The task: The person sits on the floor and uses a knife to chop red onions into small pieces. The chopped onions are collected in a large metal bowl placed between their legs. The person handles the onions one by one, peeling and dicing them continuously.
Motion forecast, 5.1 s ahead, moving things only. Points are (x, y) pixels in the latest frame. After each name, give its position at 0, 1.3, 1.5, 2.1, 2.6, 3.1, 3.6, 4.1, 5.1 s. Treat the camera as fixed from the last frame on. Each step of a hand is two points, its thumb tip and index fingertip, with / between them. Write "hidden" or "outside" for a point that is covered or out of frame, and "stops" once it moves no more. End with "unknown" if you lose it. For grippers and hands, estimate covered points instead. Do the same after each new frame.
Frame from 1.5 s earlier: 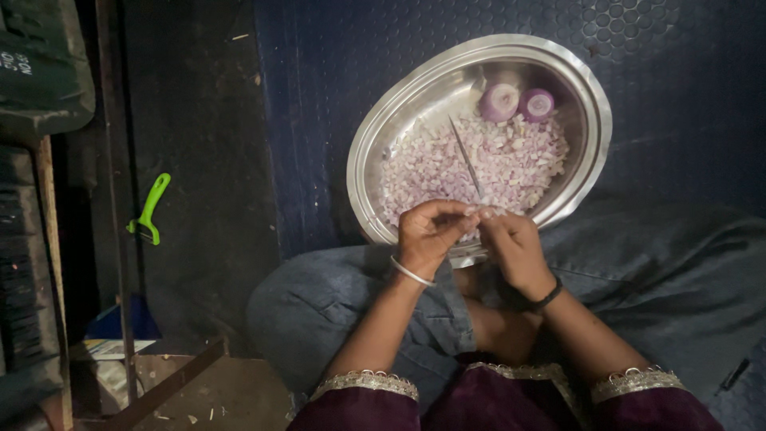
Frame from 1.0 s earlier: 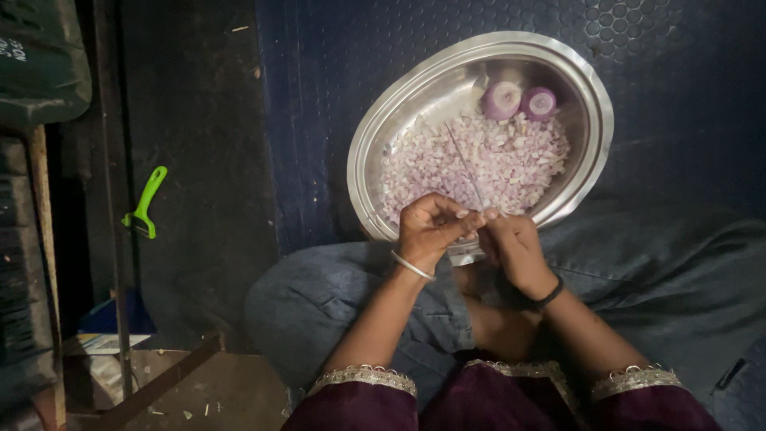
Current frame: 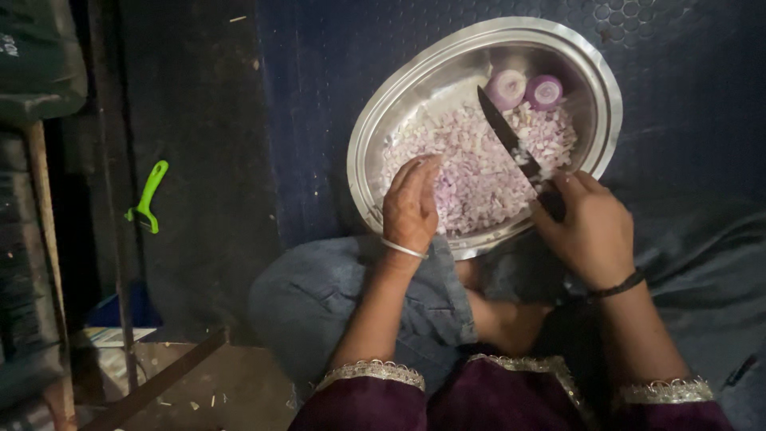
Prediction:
kitchen knife with dark handle: (518, 151) (587, 87) (606, 80) (460, 166) (442, 180) (499, 180) (498, 166) (523, 164) (500, 216)
peeled pale red onion: (506, 89) (495, 60) (485, 72) (453, 207) (462, 191) (418, 167) (450, 195) (466, 213) (494, 229)
left hand: (429, 185)/(436, 160) (471, 100)/(503, 68) (474, 104)/(492, 65) (477, 208)/(469, 190) (490, 192)/(455, 179) (435, 171)/(410, 152) (433, 182)/(447, 153) (478, 230)/(461, 186) (483, 241)/(492, 200)
right hand: (529, 203)/(552, 179) (564, 152)/(585, 150) (582, 146)/(605, 141) (458, 232)/(494, 198) (473, 224)/(474, 208) (519, 197)/(507, 234) (492, 214)/(491, 207) (510, 203)/(510, 199) (499, 238)/(524, 232)

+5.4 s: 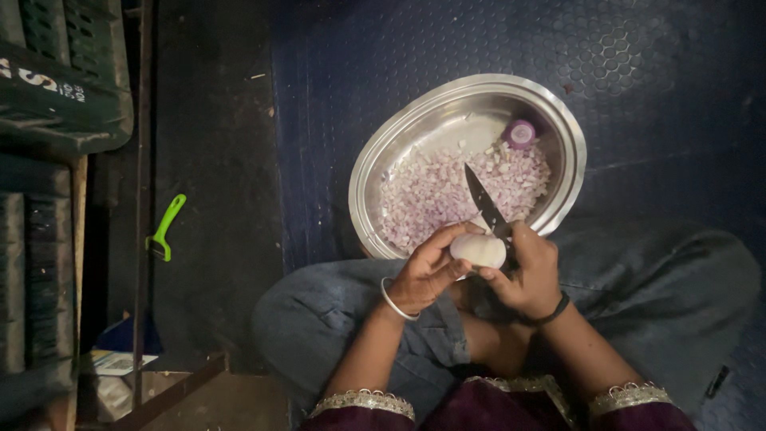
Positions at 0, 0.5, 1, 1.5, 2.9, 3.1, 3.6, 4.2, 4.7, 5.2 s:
kitchen knife with dark handle: (493, 217) (495, 215) (495, 213) (489, 218) (475, 249) (497, 217) (495, 215) (448, 224) (453, 226) (438, 234)
peeled pale red onion: (478, 250) (482, 257) (484, 257) (485, 254) (500, 257) (499, 260) (503, 257) (472, 244) (428, 234) (433, 245)
left hand: (464, 265)/(477, 232) (468, 269)/(482, 236) (472, 270)/(481, 236) (472, 271)/(479, 232) (475, 272)/(478, 232) (481, 277)/(488, 242) (483, 271)/(489, 234) (443, 229)/(469, 216) (408, 211)/(420, 217) (413, 221)/(429, 224)
right hand: (477, 268)/(505, 241) (472, 270)/(502, 241) (473, 270)/(501, 243) (468, 268)/(492, 244) (473, 275)/(487, 255) (475, 276)/(503, 250) (478, 272)/(501, 246) (472, 255)/(485, 224) (464, 275)/(471, 251) (451, 286)/(465, 272)

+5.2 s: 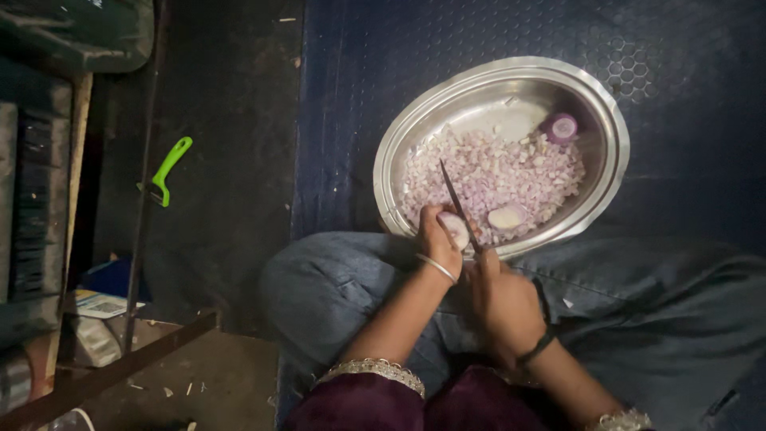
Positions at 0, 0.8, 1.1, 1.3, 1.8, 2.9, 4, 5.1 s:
kitchen knife with dark handle: (464, 219) (461, 219) (458, 215) (458, 231) (458, 207) (541, 204) (458, 209) (482, 194)
peeled pale red onion: (452, 230) (450, 223) (454, 225) (438, 214) (467, 230) (468, 211) (470, 230) (470, 228)
left hand: (436, 203)/(451, 208) (438, 197)/(455, 202) (433, 196)/(447, 198) (426, 192)/(438, 194) (441, 204)/(461, 198) (451, 191)/(471, 196) (454, 210)/(461, 204) (464, 209)/(469, 208)
right hand: (471, 272)/(486, 261) (468, 272)/(483, 261) (470, 271)/(481, 254) (468, 280)/(482, 265) (470, 273)/(483, 253) (543, 240)/(528, 230) (470, 250)/(482, 237) (464, 249)/(500, 224)

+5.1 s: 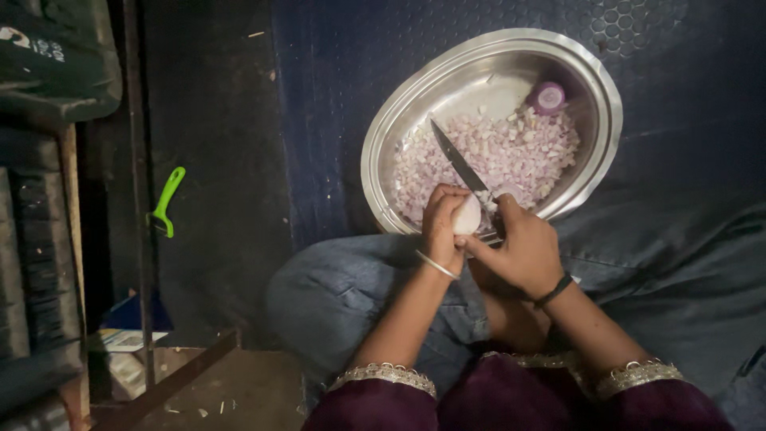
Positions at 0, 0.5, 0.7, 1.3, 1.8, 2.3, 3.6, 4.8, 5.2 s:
kitchen knife with dark handle: (472, 180) (451, 195) (442, 210) (440, 204) (481, 171) (487, 171) (456, 190) (486, 171) (472, 175)
peeled pale red onion: (467, 215) (470, 217) (462, 216) (459, 211) (474, 201) (485, 210) (478, 200) stops
left hand: (458, 197)/(463, 194) (447, 199)/(461, 192) (442, 203)/(449, 191) (431, 202)/(438, 190) (466, 191)/(473, 177) (485, 208)/(489, 193) (471, 191)/(479, 169) (476, 206)/(481, 183) (485, 209)/(491, 191)
right hand: (460, 240)/(495, 208) (469, 243)/(484, 226) (469, 246)/(480, 238) (465, 228)/(474, 245) (469, 226)/(508, 210) (472, 227)/(514, 200) (475, 225)/(488, 231) (473, 222)/(513, 202) (476, 229)/(505, 213)

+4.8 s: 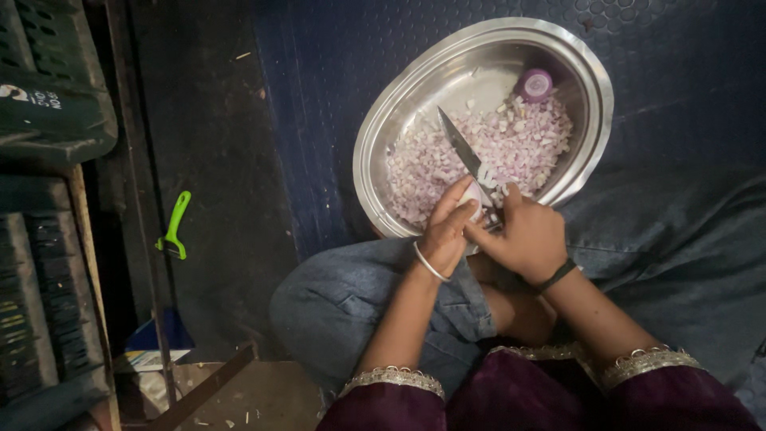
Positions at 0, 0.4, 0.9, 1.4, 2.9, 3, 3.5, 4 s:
kitchen knife with dark handle: (475, 168) (462, 173) (449, 197) (477, 171) hidden hidden (481, 161) hidden
peeled pale red onion: (472, 200) (473, 203) (469, 202) (474, 195) (477, 175) (477, 180) (485, 187) (485, 181)
left hand: (470, 204)/(474, 178) (478, 206)/(484, 186) (476, 205)/(454, 173) (457, 192)/(472, 171) (480, 177)/(479, 164) (480, 183)/(476, 169) (484, 189)/(479, 179) (479, 184)/(477, 173)
right hand: (466, 221)/(507, 197) (471, 227)/(500, 208) (473, 236)/(483, 228) (494, 203)/(501, 231) (501, 175)/(499, 208) (500, 182)/(498, 214) (502, 182)/(507, 219) (502, 183)/(496, 219)

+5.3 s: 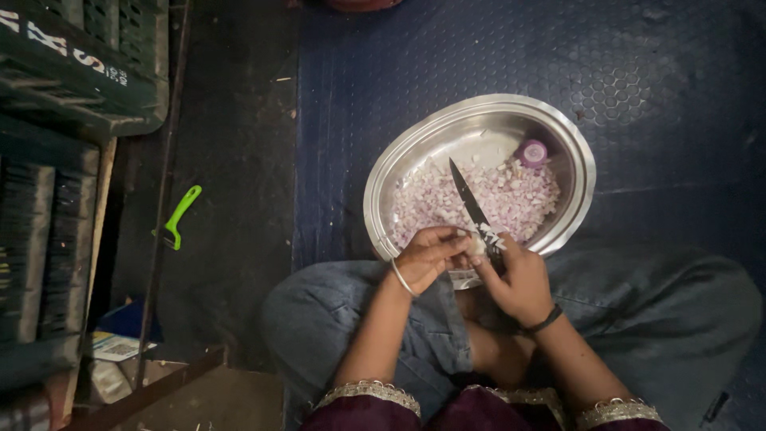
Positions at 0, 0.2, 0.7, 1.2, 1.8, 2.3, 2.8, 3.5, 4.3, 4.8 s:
peeled pale red onion: (474, 245) (475, 249) (473, 246) (474, 249) (478, 246) (475, 249) (485, 246) (484, 247) (490, 250) (490, 251)
left hand: (461, 241)/(470, 239) (462, 244)/(471, 241) (461, 242)/(469, 239) (462, 244)/(470, 240) (464, 240)/(474, 238) (465, 243)/(470, 239) (475, 244)/(482, 242) (475, 244)/(481, 243) (480, 247)/(487, 245) (478, 250)/(489, 244)
right hand: (474, 257)/(491, 242) (473, 256)/(488, 247) (471, 257)/(485, 241) (476, 252)/(483, 253) (474, 255)/(486, 237) (479, 254)/(483, 255) (477, 252)/(488, 244) (480, 253)/(482, 253) (476, 258)/(489, 240) (490, 251)/(496, 255)

